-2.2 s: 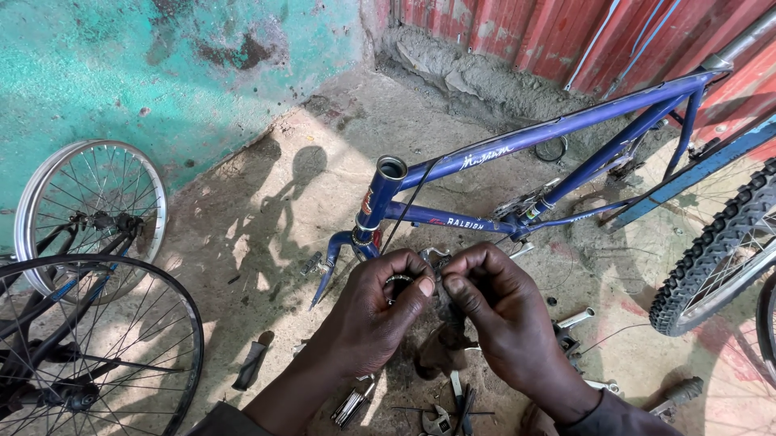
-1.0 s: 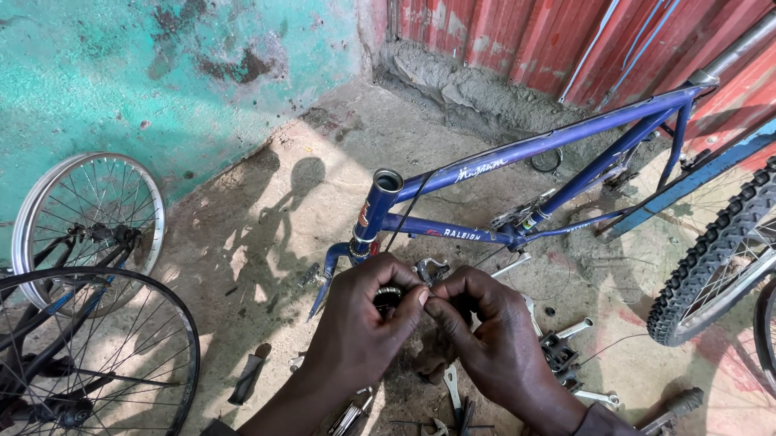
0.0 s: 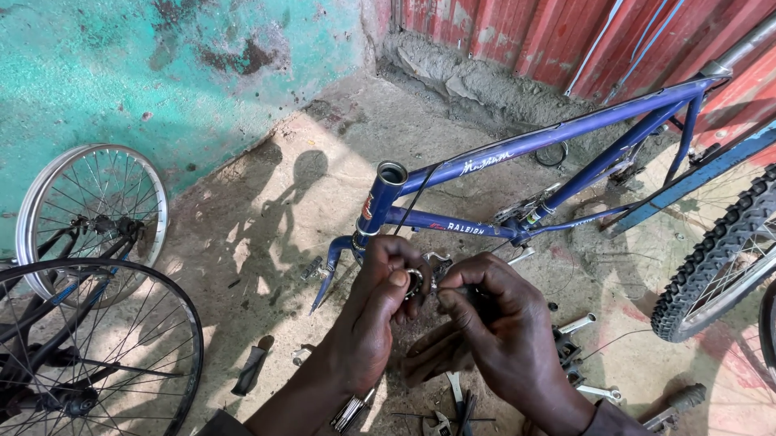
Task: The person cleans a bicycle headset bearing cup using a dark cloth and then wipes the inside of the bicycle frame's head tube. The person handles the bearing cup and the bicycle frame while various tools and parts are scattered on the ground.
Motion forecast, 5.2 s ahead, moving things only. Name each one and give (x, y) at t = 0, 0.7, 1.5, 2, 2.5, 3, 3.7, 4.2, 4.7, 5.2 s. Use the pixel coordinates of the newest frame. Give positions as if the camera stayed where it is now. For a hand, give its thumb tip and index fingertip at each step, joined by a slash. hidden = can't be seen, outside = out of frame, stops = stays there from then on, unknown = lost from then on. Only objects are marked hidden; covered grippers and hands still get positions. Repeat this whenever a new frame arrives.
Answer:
metal ball bearing ring: (411, 283) (426, 281) (432, 284) (435, 285) (437, 280) (433, 288) (434, 291) (432, 288) (437, 294) (429, 295)
small dark cloth: (483, 299) (488, 302) hidden hidden (487, 301) (509, 280) (483, 311) (486, 305) (490, 298) (493, 292)
left hand: (401, 280)/(417, 266) (428, 283)/(439, 262) (436, 285)/(443, 274) (443, 302)/(447, 272) (440, 308)/(446, 257) (438, 311)/(440, 277) (443, 315)/(450, 267) (440, 309)/(446, 268) (443, 318)/(449, 277) (436, 320)/(433, 281)
right hand: (444, 290)/(444, 292) (453, 294)/(447, 287) (441, 315)/(440, 304) (433, 313)/(427, 303) (447, 295)/(441, 294) (471, 268)/(473, 268) (448, 299)/(444, 291) (438, 309)/(436, 301) (437, 308)/(439, 311) (459, 297)/(454, 290)

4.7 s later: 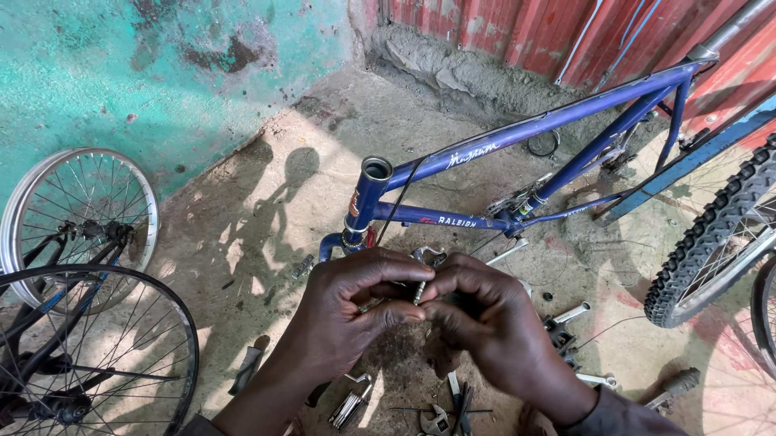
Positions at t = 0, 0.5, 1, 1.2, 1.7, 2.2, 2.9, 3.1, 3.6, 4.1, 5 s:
small dark cloth: (473, 293) (476, 287) (471, 301) (466, 311) (469, 295) (452, 290) (462, 302) hidden hidden hidden (478, 286)
left hand: (426, 315)/(431, 273) (418, 318)/(413, 278) (423, 318)/(426, 269) (429, 318)/(431, 276) (426, 311)/(424, 270) (426, 309)/(419, 274) (432, 312)/(424, 278) (430, 315)/(426, 280) (431, 314)/(426, 277) (432, 316)/(434, 271) (432, 310)/(431, 258)
right hand: (421, 305)/(423, 307) (442, 293)/(439, 285) (432, 291)/(431, 293) (431, 302)/(426, 294) (434, 295)/(425, 295) (460, 276)/(454, 268) (431, 300)/(425, 299) (431, 301)/(424, 290) (438, 293)/(428, 279) (444, 300)/(431, 287) (444, 282)/(442, 279)

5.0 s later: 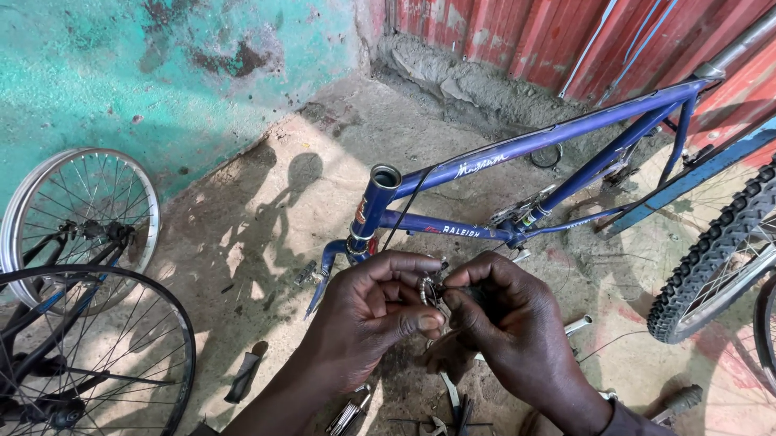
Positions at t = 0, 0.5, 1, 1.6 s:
left hand: (442, 321)/(441, 267) (445, 326)/(430, 281) (456, 339)/(442, 288) (454, 329)/(442, 287)
right hand: (453, 292)/(451, 290) (447, 294)/(450, 298) (445, 298)/(458, 309) (438, 301)/(452, 313)

